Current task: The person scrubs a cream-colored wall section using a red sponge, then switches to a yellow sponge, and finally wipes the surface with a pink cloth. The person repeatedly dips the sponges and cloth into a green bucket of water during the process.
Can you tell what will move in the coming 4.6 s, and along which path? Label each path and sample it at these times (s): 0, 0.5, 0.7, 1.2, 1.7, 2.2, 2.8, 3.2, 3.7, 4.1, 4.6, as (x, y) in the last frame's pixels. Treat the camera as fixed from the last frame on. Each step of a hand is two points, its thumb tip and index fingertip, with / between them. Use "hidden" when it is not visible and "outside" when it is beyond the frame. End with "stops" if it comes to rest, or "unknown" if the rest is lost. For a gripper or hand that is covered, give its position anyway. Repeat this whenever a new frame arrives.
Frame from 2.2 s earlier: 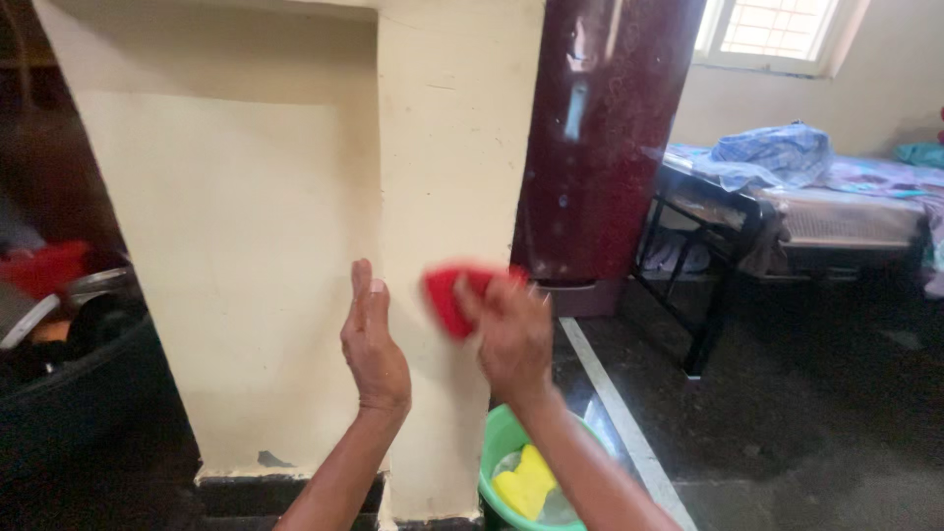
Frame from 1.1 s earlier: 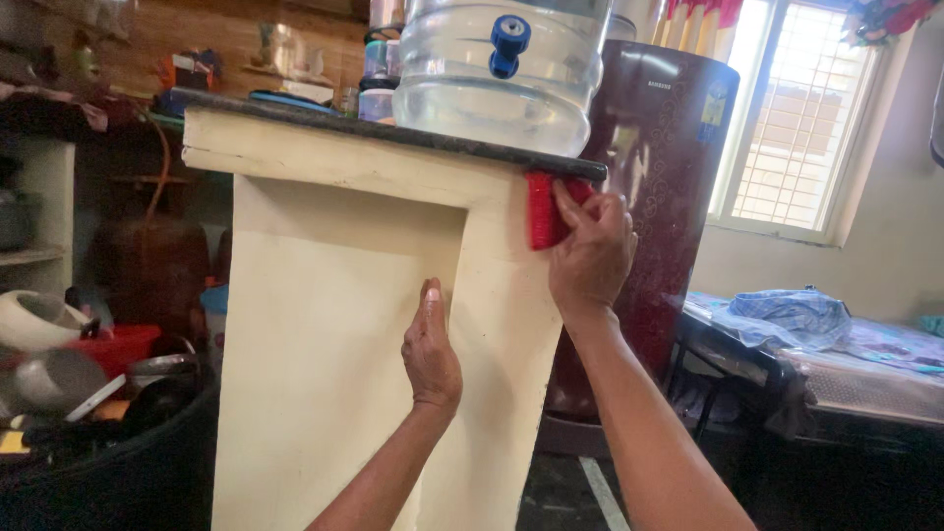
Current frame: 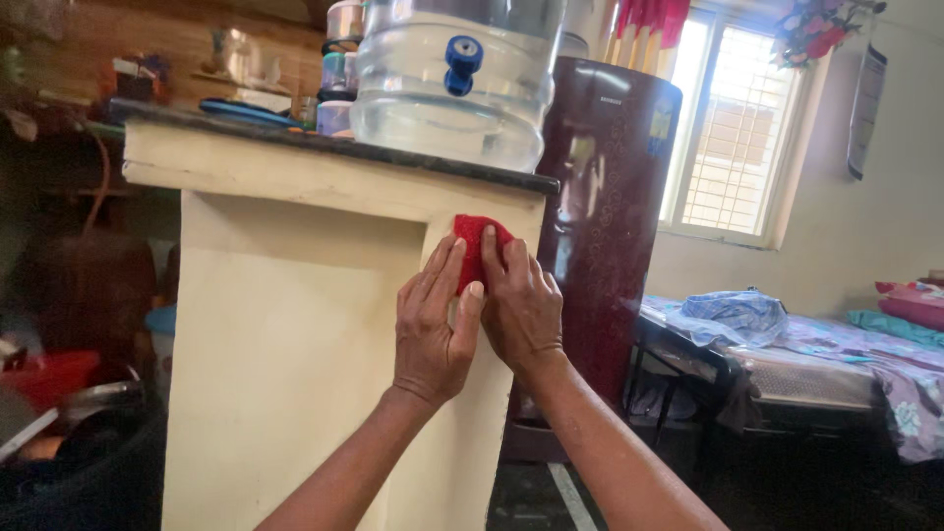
red sponge: (481, 251) (539, 243) (531, 236) (535, 228) (518, 233) (515, 239) (532, 240) (529, 224) (533, 221) (507, 233) (541, 210)
left hand: (473, 288)/(457, 238) (507, 258)/(512, 211) (507, 256)/(507, 206) (499, 249)/(499, 201) (494, 246)/(489, 204) (494, 250)/(499, 205) (492, 240)/(498, 218) (490, 253)/(501, 213) (482, 265)/(486, 228) (488, 250)/(480, 214) (483, 258)/(480, 213)
right hand: (487, 274)/(492, 224) (553, 259)/(543, 209) (539, 252)/(535, 206) (557, 241)/(538, 203) (537, 236)/(511, 213) (524, 238)/(511, 208) (518, 256)/(531, 226) (539, 234)/(529, 213) (522, 241)/(524, 213) (512, 235)/(500, 228) (532, 221)/(523, 217)

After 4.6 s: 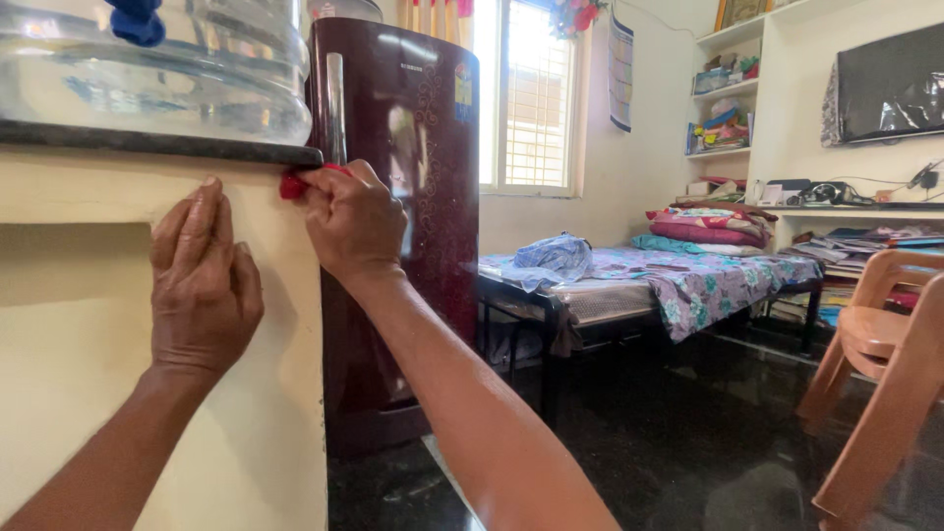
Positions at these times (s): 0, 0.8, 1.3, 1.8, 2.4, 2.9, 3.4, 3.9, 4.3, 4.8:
red sponge: (310, 181) (353, 211) (291, 177) (289, 205) (281, 202) (274, 205) (336, 248) (242, 287) (271, 209) (202, 187)
left hand: (237, 250)/(217, 193) (238, 245)/(220, 189) (238, 246)/(223, 190) (236, 252)/(221, 196) (224, 262)/(217, 203) (220, 266)/(221, 211) (202, 259)/(196, 202) (207, 257)/(198, 204) (219, 262)/(195, 203) (188, 257)/(156, 197)
right hand: (300, 196)/(290, 192) (350, 206)/(352, 189) (305, 182)/(299, 179) (309, 202)/(305, 206) (280, 213)/(272, 206) (278, 221)/(264, 216) (317, 242)/(323, 235) (272, 305)/(242, 269) (287, 254)/(255, 219) (222, 233)/(217, 186)

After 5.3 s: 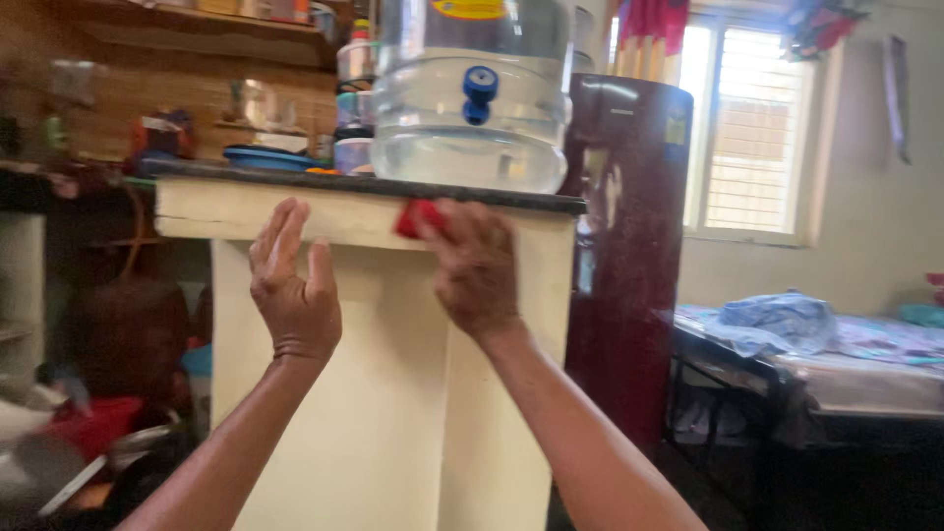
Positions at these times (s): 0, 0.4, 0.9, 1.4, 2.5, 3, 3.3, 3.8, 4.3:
red sponge: (420, 220) (312, 206) (313, 205) (269, 194) hidden (244, 185) (238, 180) (298, 198) (341, 222)
left hand: (316, 244)/(304, 207) (290, 225)/(291, 208) (322, 210)/(278, 189) (316, 202)/(285, 177) (319, 214)/(275, 196) (312, 211)/(264, 202) (266, 194)/(221, 182) (350, 216)/(313, 186) (402, 256)/(377, 211)
right hand: (446, 260)/(425, 218) (303, 250)/(299, 211) (331, 209)/(319, 163) (312, 183)/(313, 154) (299, 197)/(314, 165) (321, 171)/(332, 157) (331, 166)/(325, 175) (332, 164)/(311, 141) (329, 152)/(332, 133)

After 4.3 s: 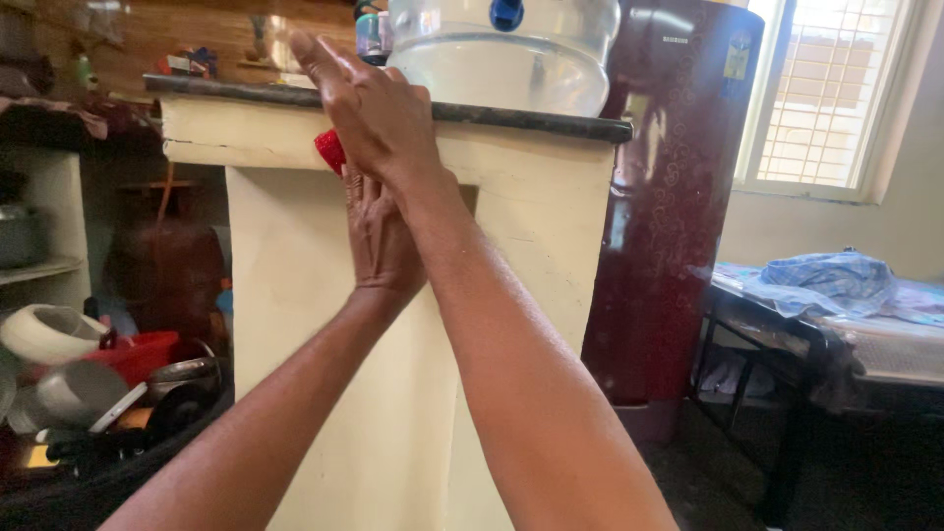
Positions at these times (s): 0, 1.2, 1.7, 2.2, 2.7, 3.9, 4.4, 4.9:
red sponge: (333, 149) (368, 154) (523, 195) (531, 198) (559, 161) (577, 228) (568, 288) (580, 329)
left hand: (403, 191)/(373, 137) (445, 176)/(410, 127) (536, 231)/(549, 186) (520, 238)/(552, 194) (553, 203)/(585, 154) (574, 288)/(582, 238) (562, 349)/(568, 301) (578, 392)/(588, 345)
right hand: (311, 59)/(322, 45) (398, 87)/(392, 40) (554, 239)/(571, 193) (567, 239)/(557, 209) (609, 184)/(599, 151) (588, 295)/(596, 248) (575, 345)/(581, 302) (598, 391)/(601, 344)

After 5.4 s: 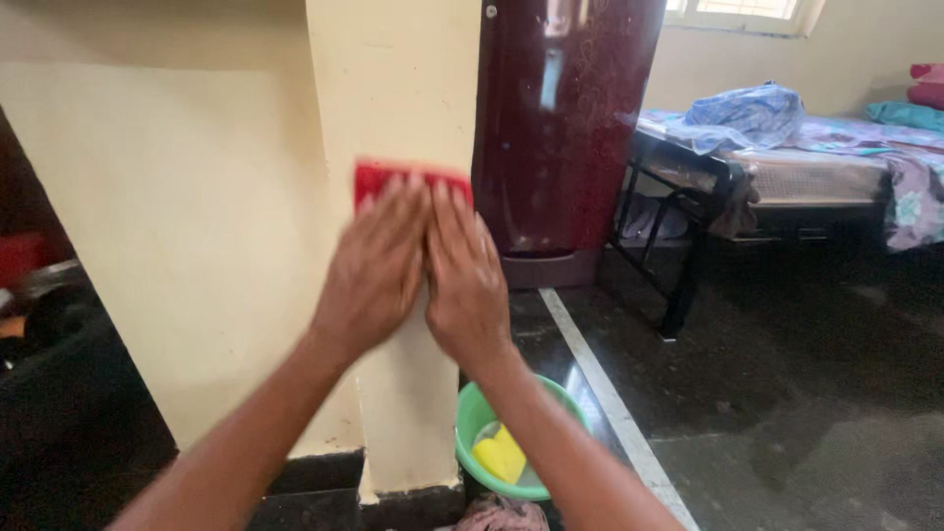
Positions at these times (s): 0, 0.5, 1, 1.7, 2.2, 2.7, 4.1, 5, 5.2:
red sponge: (411, 189) (418, 242) (425, 289) (441, 385) (438, 311) (437, 262) (432, 444) (446, 442) (429, 415)
left hand: (416, 252)/(420, 196) (422, 303)/(422, 251) (440, 344)/(432, 288) (442, 433)/(447, 384) (435, 253)/(460, 212) (406, 258)/(422, 210) (415, 409)/(402, 361) (408, 446)/(390, 407) (411, 463)/(394, 426)
right hand: (437, 259)/(438, 205) (437, 301)/(441, 258) (428, 347)/(451, 293) (421, 437)/(458, 380) (375, 326)/(436, 294) (410, 316)/(404, 282) (420, 474)/(397, 448) (423, 470)/(448, 427) (408, 462)/(427, 416)

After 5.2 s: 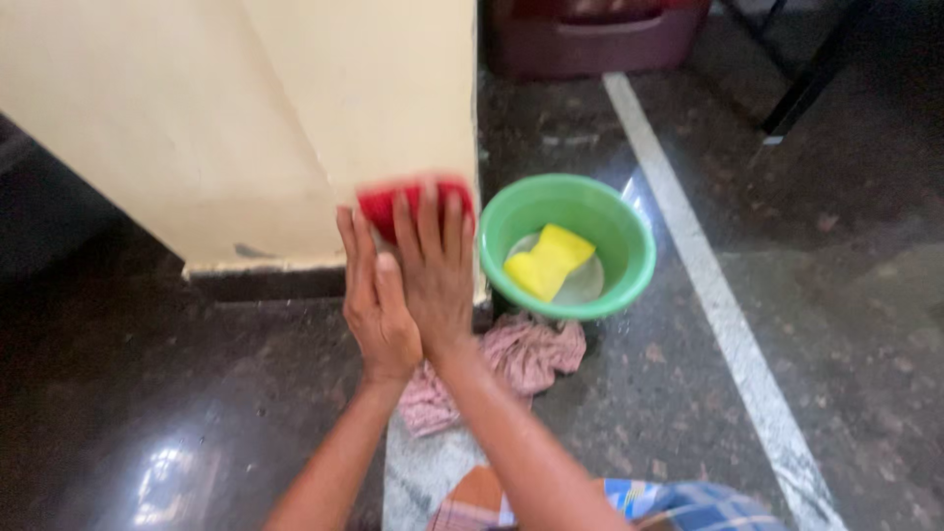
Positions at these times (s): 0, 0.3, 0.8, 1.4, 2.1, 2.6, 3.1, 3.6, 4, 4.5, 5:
red sponge: (416, 208) (417, 223) (436, 241) (397, 173) (426, 246) (421, 196) (435, 251) (417, 246) (384, 239) (382, 187) (360, 189)
left hand: (383, 265)/(361, 219) (390, 288)/(368, 239) (392, 253)/(385, 231) (406, 286)/(387, 233) (367, 267)/(349, 216) (376, 292)/(350, 240) (379, 287)/(355, 232) (324, 252)/(330, 215) (317, 249)/(341, 221) (290, 253)/(319, 220) (299, 261)/(325, 228)
right hand: (394, 262)/(413, 210) (394, 273)/(414, 220) (407, 279)/(424, 229) (381, 260)/(404, 209) (384, 277)/(422, 225) (388, 252)/(422, 203) (381, 289)/(436, 239) (380, 279)/(411, 223) (356, 274)/(362, 218) (353, 227)/(355, 175) (355, 238)/(339, 196)

